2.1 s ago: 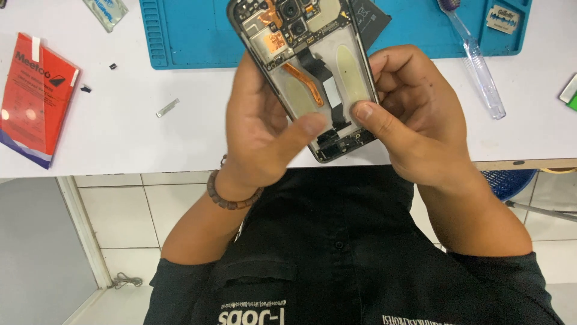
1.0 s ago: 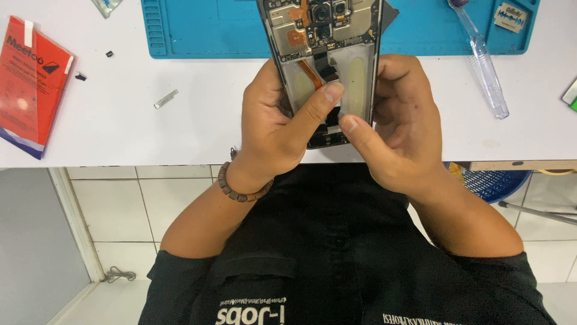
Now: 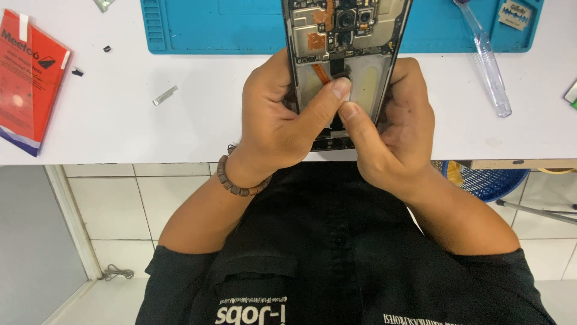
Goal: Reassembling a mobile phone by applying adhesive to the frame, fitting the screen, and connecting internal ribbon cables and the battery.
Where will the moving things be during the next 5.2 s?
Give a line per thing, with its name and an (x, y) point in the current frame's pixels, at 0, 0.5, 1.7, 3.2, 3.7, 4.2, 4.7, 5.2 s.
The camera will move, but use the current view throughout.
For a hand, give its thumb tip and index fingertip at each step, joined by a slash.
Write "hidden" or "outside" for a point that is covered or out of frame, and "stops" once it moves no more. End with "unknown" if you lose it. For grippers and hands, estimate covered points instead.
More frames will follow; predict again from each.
opened phone frame: (343, 61) (344, 65) (235, 61) (261, 66) (262, 67) (266, 64) (240, 59) (255, 60)
black phone battery: hidden hidden hidden (313, 190) (300, 177) (294, 164) (386, 59) (355, 59)
left hand: (339, 84)/(342, 72) (341, 80)/(337, 67) (225, 64)/(212, 46) (263, 77)/(252, 64) (267, 76)/(249, 60) (273, 74)/(241, 44) (240, 67)/(228, 48) (256, 66)/(239, 49)
right hand: (352, 101)/(365, 86) (353, 98)/(360, 71) unknown

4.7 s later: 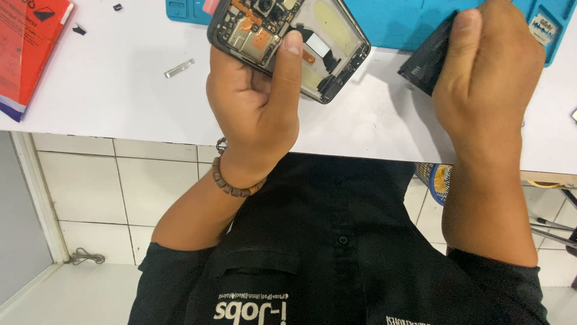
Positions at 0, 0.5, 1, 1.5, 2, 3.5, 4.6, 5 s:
opened phone frame: (290, 34) (304, 38) (310, 40) (329, 48) (323, 45) (312, 27) (327, 38) (330, 34)
black phone battery: (433, 56) (435, 46) (435, 46) (435, 46) (435, 46) (435, 46) (462, 69) (408, 64)
left hand: (291, 43)/(278, 20) (306, 44)/(288, 23) (311, 44)/(296, 20) (327, 43)/(313, 33) (317, 34)/(303, 16) (306, 24)/(288, 0) (320, 51)/(301, 7) (315, 68)/(309, 13)
right hand: (473, 16)/(472, 41) (360, 85)/(361, 79) (364, 84)/(358, 89) (390, 107)/(376, 108) (384, 116)/(373, 120) (387, 122)/(383, 99) (477, 62)/outside (354, 96)/(428, 4)

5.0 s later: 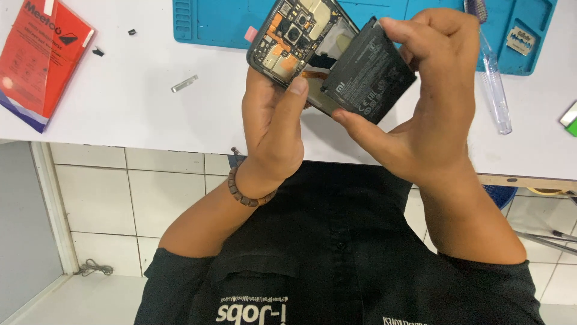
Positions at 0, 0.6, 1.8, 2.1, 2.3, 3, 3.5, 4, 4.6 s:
opened phone frame: (311, 52) (321, 57) (323, 60) (323, 60) (328, 61) (351, 54) (359, 68) (368, 78) (362, 91)
black phone battery: (369, 74) (359, 71) (344, 76) (343, 79) (348, 83) (363, 78) (369, 95) (371, 110) (364, 122)
left hand: (298, 81)/(293, 35) (285, 78)/(289, 34) (320, 100)/(299, 52) (321, 94)/(303, 50) (316, 90)/(279, 27) (349, 105)/(339, 53) (343, 104)/(351, 61) (327, 102)/(351, 64) (343, 107)/(343, 87)
right hand: (335, 105)/(389, 25) (321, 107)/(387, 26) (328, 113)/(366, 32) (323, 118)/(363, 54) (360, 101)/(385, 39) (401, 75)/(403, 70) (403, 95)/(398, 84) (407, 89)/(396, 93) (381, 97)/(386, 82)

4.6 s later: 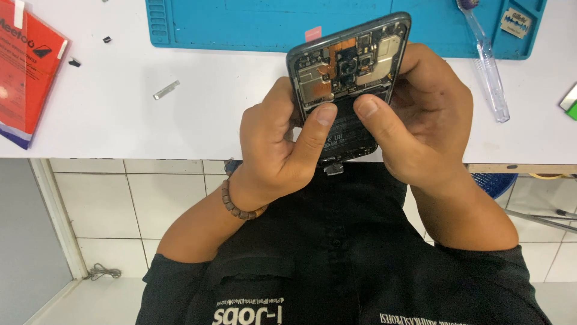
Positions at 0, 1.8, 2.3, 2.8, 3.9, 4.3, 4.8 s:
opened phone frame: (345, 92) (195, 87) (177, 85) (257, 39) outside outside outside
black phone battery: (347, 126) (221, 112) (204, 109) (279, 61) outside (389, 9) (394, 19)
left hand: (325, 111)/(325, 87) (194, 108)/(177, 67) (181, 109)/(148, 65) (262, 46)/(240, 4) outside (342, 41)/outside (359, 75)/outside

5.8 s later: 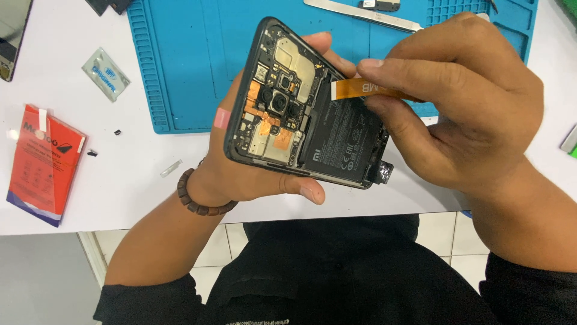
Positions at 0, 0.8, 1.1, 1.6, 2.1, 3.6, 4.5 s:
opened phone frame: (308, 110) (317, 114) (315, 112) (316, 111) (317, 109) (319, 103) (320, 101)
orange ribbon cable: (377, 88) (350, 94) (336, 93) (333, 89) hidden hidden hidden
left hand: (316, 198)/(315, 41) (327, 200)/(326, 45) (329, 199)/(324, 44) (336, 197)/(319, 48) (339, 199)/(318, 50) (344, 182)/(309, 49) (345, 177)/(308, 47)
right hand: (367, 85)/(370, 68) (370, 92)/(362, 79) (359, 83)/(344, 81) (356, 79)/(344, 79) (350, 80)/(343, 79) (361, 83)/(345, 70) (357, 78)/(339, 68)

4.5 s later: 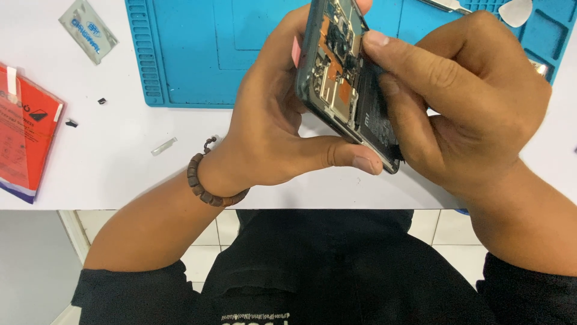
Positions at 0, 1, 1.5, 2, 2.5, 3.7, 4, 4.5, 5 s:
opened phone frame: (353, 79) (343, 80) (350, 88) (350, 92) (280, 65) (416, 55) (408, 66) (408, 98) (412, 113)
black phone battery: (374, 110) (366, 113) (376, 126) (381, 128) (339, 54) (416, 79) (410, 85) hidden hidden
orange ribbon cable: hidden hidden hidden hidden (348, 17) (420, 70) (415, 81) hidden hidden
left hand: (373, 171)/(346, 11) (367, 171)/(333, 9) (366, 189)/(354, 7) (366, 191)/(352, 15) (308, 168)/outside (335, 91)/(326, 61) (335, 97)/(330, 71) (347, 118)/(340, 102) (351, 138)/(350, 118)
right hand: (393, 56)/(378, 41) (390, 74)/(361, 45) (411, 77)/(372, 63) (415, 78)/(383, 58) (435, 89)/outside (528, 50)/outside (523, 50)/outside (527, 71)/(497, 44) (539, 86)/(488, 63)

